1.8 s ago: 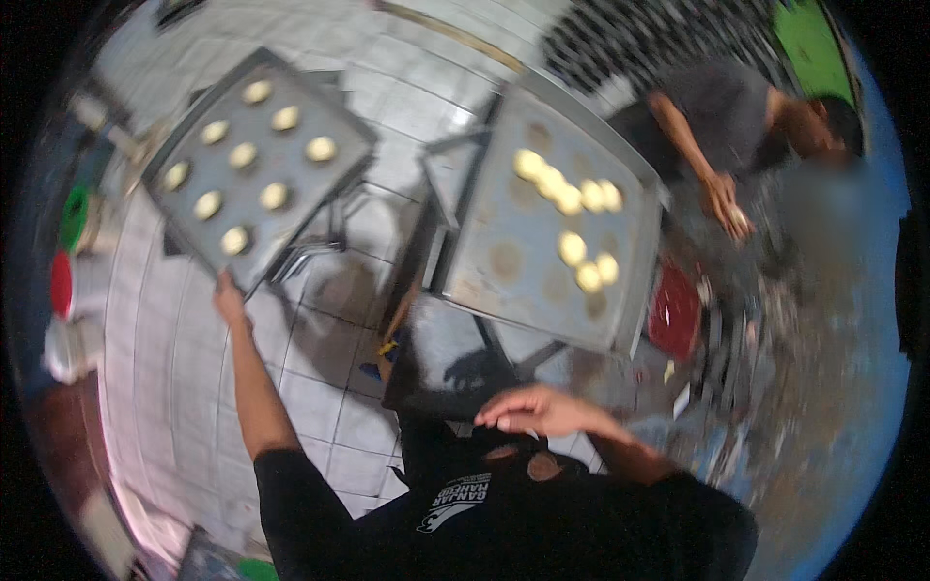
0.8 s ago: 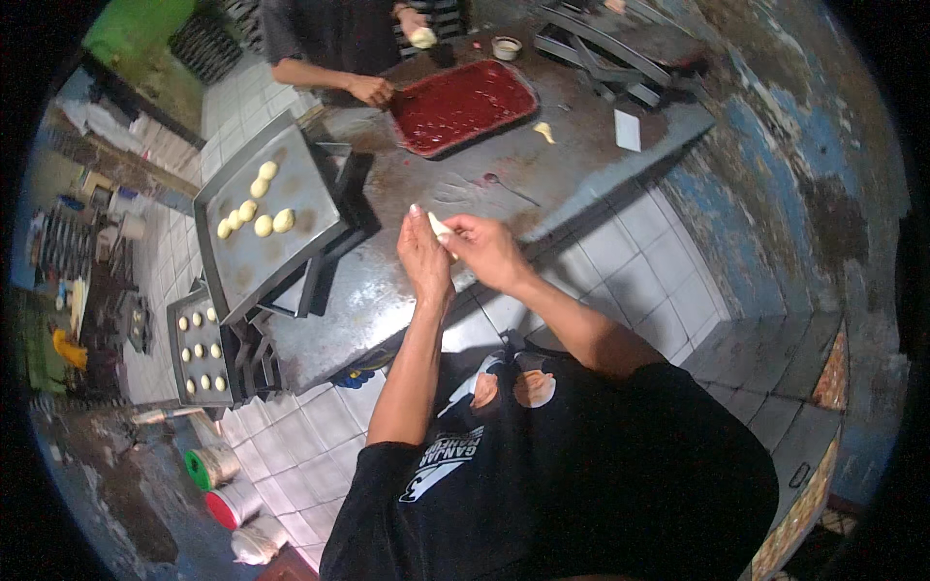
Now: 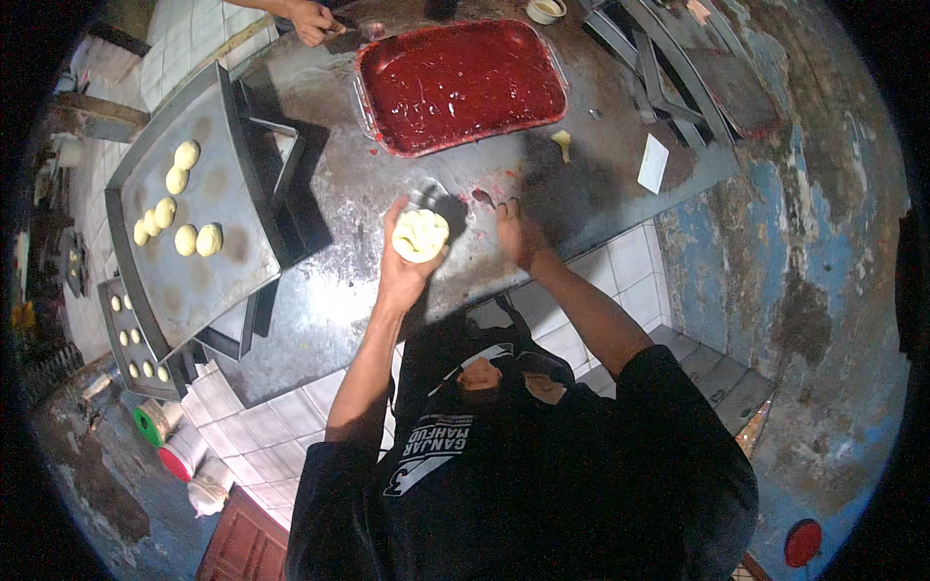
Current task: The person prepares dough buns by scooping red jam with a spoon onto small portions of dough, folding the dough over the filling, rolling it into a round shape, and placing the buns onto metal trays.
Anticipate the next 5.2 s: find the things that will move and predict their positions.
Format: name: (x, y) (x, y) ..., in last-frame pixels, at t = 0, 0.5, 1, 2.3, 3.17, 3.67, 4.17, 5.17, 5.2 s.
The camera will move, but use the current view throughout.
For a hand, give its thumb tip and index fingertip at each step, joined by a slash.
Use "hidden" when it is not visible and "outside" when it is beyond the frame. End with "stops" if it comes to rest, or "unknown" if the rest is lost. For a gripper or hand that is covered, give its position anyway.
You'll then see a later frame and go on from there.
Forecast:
metal jam spoon: (491, 202) (453, 224) (493, 179) (478, 199) hidden hidden (497, 205) stops
pale dough ball: (420, 235) (354, 214) (363, 237) (422, 190) (522, 296) (447, 357) (276, 354) (193, 293) (193, 293)
left hand: (449, 252)/(413, 201) (376, 205)/(359, 189) (388, 231)/(369, 213) (440, 212)/(423, 182) (576, 301)/(561, 268) (487, 366)/(429, 324) (244, 388)/(241, 336) (216, 404)/(204, 389) (218, 398)/(205, 383)
right hand: (508, 222)/(505, 212) (476, 248)/(491, 251) (494, 213)/(488, 213) (496, 206)/(496, 176) (566, 285)/(559, 245) (495, 359)/(467, 304) (268, 381)/(264, 365) (203, 227)/(212, 216) (215, 230)/(224, 218)

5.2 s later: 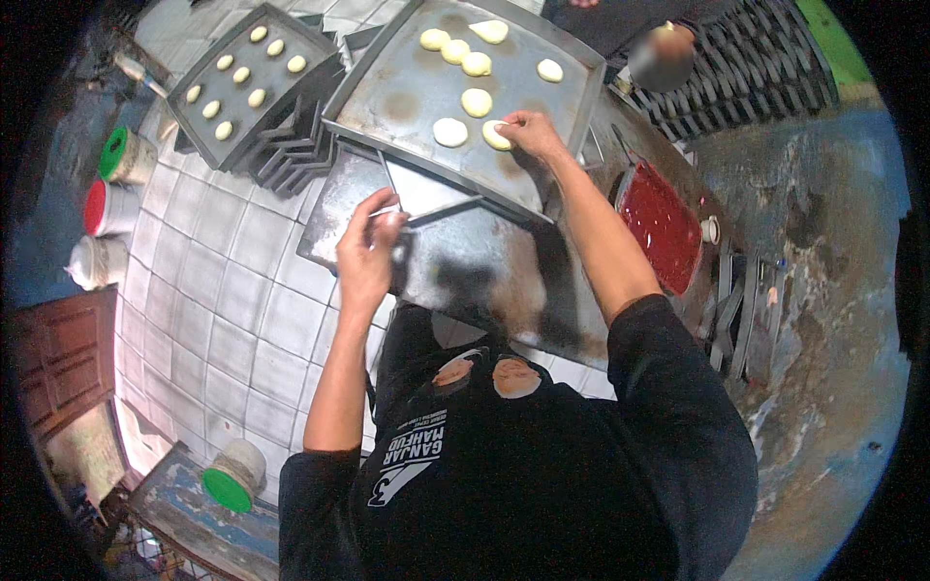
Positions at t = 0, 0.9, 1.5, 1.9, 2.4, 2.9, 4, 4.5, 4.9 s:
metal jam spoon: (610, 309) (610, 309) (619, 277) (631, 250) (632, 271) hidden (623, 316) stops
pale dough ball: (497, 135) (587, 358) (605, 247) (593, 216) (622, 246) (641, 317) (564, 299) (534, 212) (509, 152)
left hand: (393, 218)/(389, 192) (567, 363)/(566, 349) (611, 265)/(609, 242) (599, 232)/(599, 209) (624, 250)/(626, 234) (639, 333)/(638, 310) (581, 285)/(579, 252) (369, 192)/(360, 172) (379, 201)/(377, 181)
right hand: (496, 127)/(503, 129) (592, 375)/(596, 365) (620, 304)/(619, 301) (644, 258)/(637, 261) (635, 302)/(639, 290) (650, 352)/(660, 335) (586, 301)/(568, 284) (489, 151)/(498, 125) (479, 90)/(486, 94)

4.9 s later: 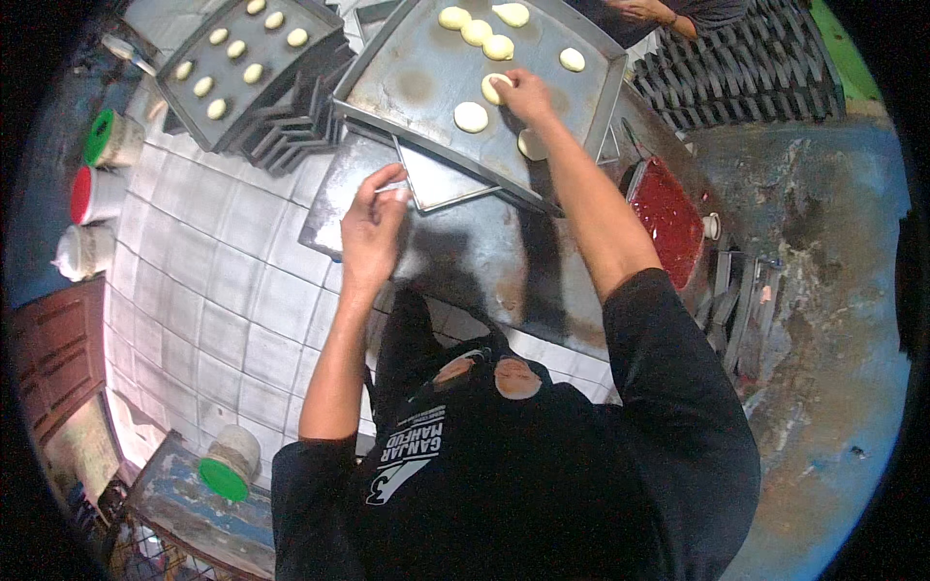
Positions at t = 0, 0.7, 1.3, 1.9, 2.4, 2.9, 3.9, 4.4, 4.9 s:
metal jam spoon: (626, 307) (626, 307) (630, 297) (618, 298) (630, 269) (642, 234) (625, 272) (616, 290) (616, 290)
pale dough ball: (496, 89) (622, 361) (603, 326) (619, 220) (624, 217) (627, 219) (655, 349) (641, 365) (645, 392)
left hand: (397, 193)/(393, 171) (621, 323)/(616, 337) (597, 335)/(600, 321) (615, 238)/(612, 217) (620, 235)/(616, 207) (627, 232)/(617, 207) (647, 359)/(651, 325) (638, 368)/(635, 343) (642, 377)/(637, 359)
right hand: (496, 74)/(500, 79) (620, 356)/(619, 341) (621, 314)/(622, 307) (605, 310)/(610, 311) (651, 257)/(649, 254) (650, 249)/(646, 242) (657, 335)/(664, 315) (647, 377)/(662, 362) (650, 380)/(665, 350)

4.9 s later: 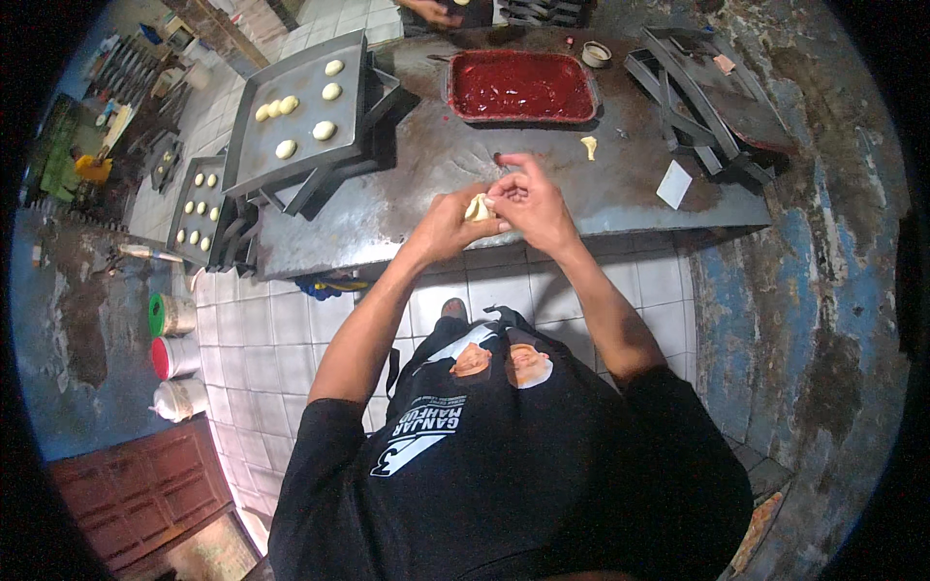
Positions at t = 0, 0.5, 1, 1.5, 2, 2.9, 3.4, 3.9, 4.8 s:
pale dough ball: (478, 208) (377, 230) (260, 191) (254, 168) (257, 159) stops
pale dough ball: (288, 105) (288, 105) (288, 105) (288, 105) (291, 108) (465, 221) (432, 152) (420, 112) (477, 151)
left hand: (491, 202)/(487, 193) (414, 223)/(408, 198) (254, 173)/(282, 158) (233, 246)/(228, 241) (236, 218)/(236, 210) (457, 240)/(458, 234) (451, 173)/(433, 140) (436, 124)/(429, 110) (490, 177)/(487, 145)
right hand: (495, 196)/(505, 160) (396, 223)/(382, 197) (269, 172)/(266, 188) (261, 177)/(258, 157) (295, 105)/(302, 103) (468, 225)/(472, 216) (504, 183)/(508, 182) (480, 123)/(482, 132) (501, 147)/(513, 143)

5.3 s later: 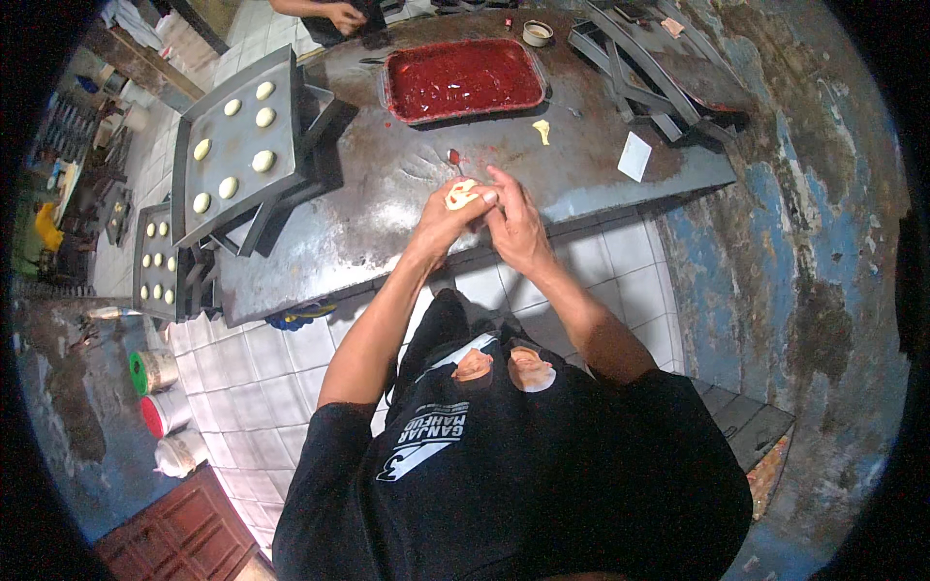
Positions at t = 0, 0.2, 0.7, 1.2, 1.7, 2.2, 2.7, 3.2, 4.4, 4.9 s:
pale dough ball: (462, 193) (466, 212) (441, 239) (378, 251) (346, 278) (287, 252) (239, 131) (244, 142) (228, 140) (228, 140)
left hand: (489, 194)/(485, 193) (494, 200)/(494, 199) (464, 235)/(467, 214) (389, 225)/(396, 192) (299, 260)/(342, 216) (252, 235)/(290, 203) (183, 258)/(182, 250) (181, 270)/(173, 266) (178, 246)/(158, 229) (180, 264)/(180, 254)
right hand: (492, 205)/(491, 171) (492, 216)/(510, 189) (462, 237)/(452, 192) (414, 251)/(432, 200) (333, 294)/(340, 278) (264, 260)/(272, 243) (226, 129)/(240, 120) (230, 142)/(232, 129) (253, 159)/(251, 140) (209, 149)/(216, 141)

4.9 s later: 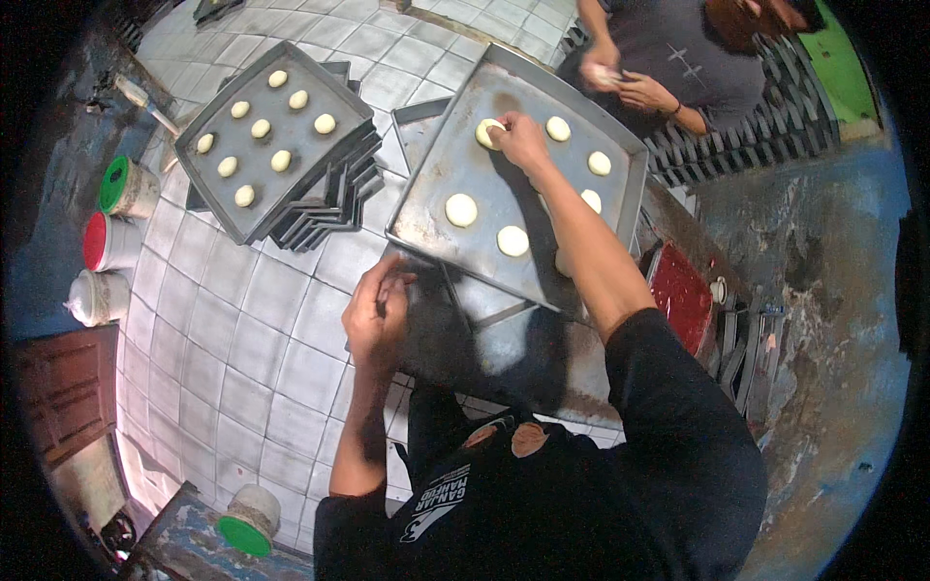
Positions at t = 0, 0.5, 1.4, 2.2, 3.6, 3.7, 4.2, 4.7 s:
metal jam spoon: (630, 366) (630, 366) (637, 338) (648, 313) hidden hidden (622, 381) (622, 381)
pale dough ball: (490, 134) (606, 391) (616, 351) (654, 306) (655, 468) (641, 473) (606, 476) (536, 349)
left hand: (394, 284)/(394, 261) (605, 361)/(597, 374) (611, 365)/(615, 345) (650, 313)/(650, 293) (664, 463)/(662, 446) (645, 468)/(643, 451) (618, 464)/(624, 429) (537, 316)/(549, 296)
right hand: (491, 132)/(498, 128) (594, 390)/(594, 370) (638, 358)/(637, 356) (650, 342)/(649, 333) (662, 457)/(671, 437) (644, 467)/(662, 444) (617, 465)/(631, 442) (546, 324)/(522, 316)

